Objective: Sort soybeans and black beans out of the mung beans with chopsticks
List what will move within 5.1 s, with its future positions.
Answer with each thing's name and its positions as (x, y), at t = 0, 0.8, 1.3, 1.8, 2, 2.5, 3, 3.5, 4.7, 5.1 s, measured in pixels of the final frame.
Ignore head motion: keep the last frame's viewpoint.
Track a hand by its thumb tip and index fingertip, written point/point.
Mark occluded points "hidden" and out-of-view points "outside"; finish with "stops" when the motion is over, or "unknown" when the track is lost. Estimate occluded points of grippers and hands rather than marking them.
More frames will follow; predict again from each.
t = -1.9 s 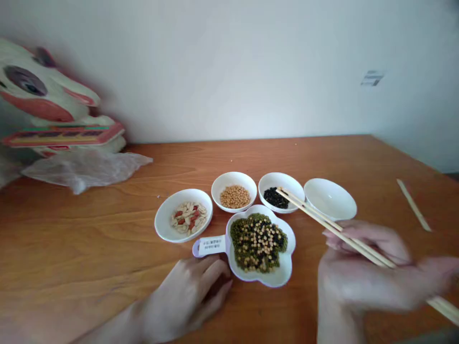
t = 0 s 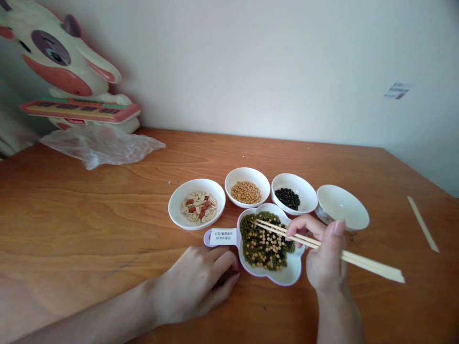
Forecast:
pair of wooden chopsticks: (324, 247) (333, 254) (331, 252) (342, 258) (351, 259) (357, 250) (348, 258) (343, 253) stops
right hand: (343, 226)/(289, 242) (358, 234)/(295, 247) (344, 228)/(294, 246) (375, 238)/(302, 247) (450, 271)/(330, 247) (458, 264)/(336, 237) (381, 241)/(305, 248) (362, 231)/(301, 243) (366, 232)/(301, 242) (358, 227)/(300, 241)

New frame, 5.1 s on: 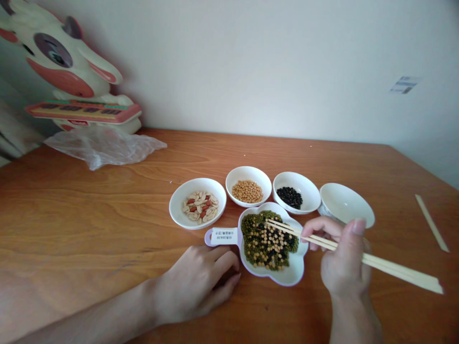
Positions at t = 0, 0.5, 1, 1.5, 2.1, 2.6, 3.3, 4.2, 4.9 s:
right hand: (363, 227)/(302, 241) (365, 228)/(302, 240) (363, 228)/(302, 243) (363, 227)/(303, 244) (361, 226)/(302, 242) (374, 232)/(303, 244) (362, 226)/(303, 243) stops

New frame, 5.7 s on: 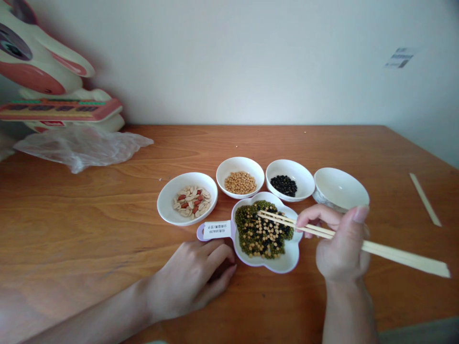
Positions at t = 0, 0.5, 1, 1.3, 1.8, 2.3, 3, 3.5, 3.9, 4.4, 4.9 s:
pair of wooden chopsticks: (344, 239) (359, 244) (362, 237) (365, 232) (356, 237) (341, 227) (338, 225) (343, 226) (338, 225) stops
right hand: (364, 210)/(297, 230) outside/(323, 230) unknown

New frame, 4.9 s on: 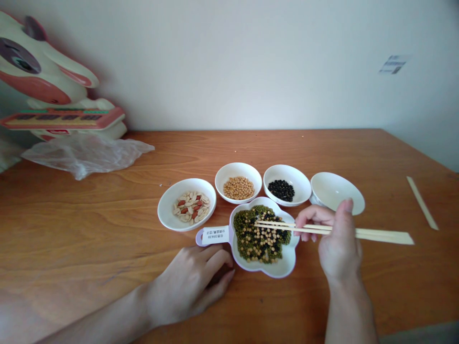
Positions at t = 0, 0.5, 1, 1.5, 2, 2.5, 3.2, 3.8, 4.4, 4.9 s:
pair of wooden chopsticks: (330, 230) (330, 231) (328, 231) (329, 236) (330, 241) (331, 241) (340, 243) (344, 239) (344, 247) (329, 241)
right hand: (350, 199)/(299, 231) (353, 201)/(300, 231) (347, 201)/(297, 232) (333, 204)/(295, 237) (335, 208)/(294, 240) (339, 213)/(294, 240) (365, 215)/(301, 239) (401, 217)/(302, 218) (355, 220)/(298, 239) (332, 213)/(291, 240)

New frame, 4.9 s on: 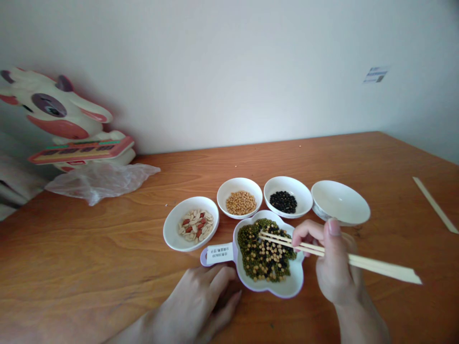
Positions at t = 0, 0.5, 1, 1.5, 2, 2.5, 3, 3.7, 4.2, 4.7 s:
pair of wooden chopsticks: (334, 254) (335, 254) (333, 254) (336, 253) (354, 261) (302, 237) (347, 257) (369, 273) (355, 267) (362, 270)
right hand: (331, 225)/(296, 255) (330, 224)/(297, 254) (329, 224)/(296, 254) (337, 221)/(299, 253) (409, 246)/(322, 246) (350, 222)/(285, 223) (411, 243)/(320, 248) (397, 253)/(327, 275) (351, 237)/(310, 270) (368, 236)/(310, 267)

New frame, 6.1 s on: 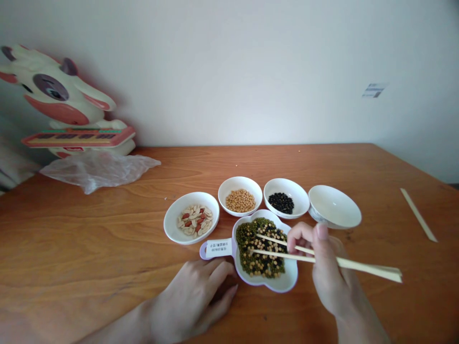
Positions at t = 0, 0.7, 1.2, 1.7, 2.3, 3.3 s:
pair of wooden chopsticks: (323, 259) (318, 249) (335, 254) (335, 257) (319, 253) (317, 253)
right hand: (319, 230)/(293, 259) (321, 218)/(287, 252) (346, 222)/(302, 253) (349, 226)/(296, 253) (329, 224)/(288, 256) (327, 224)/(287, 256)

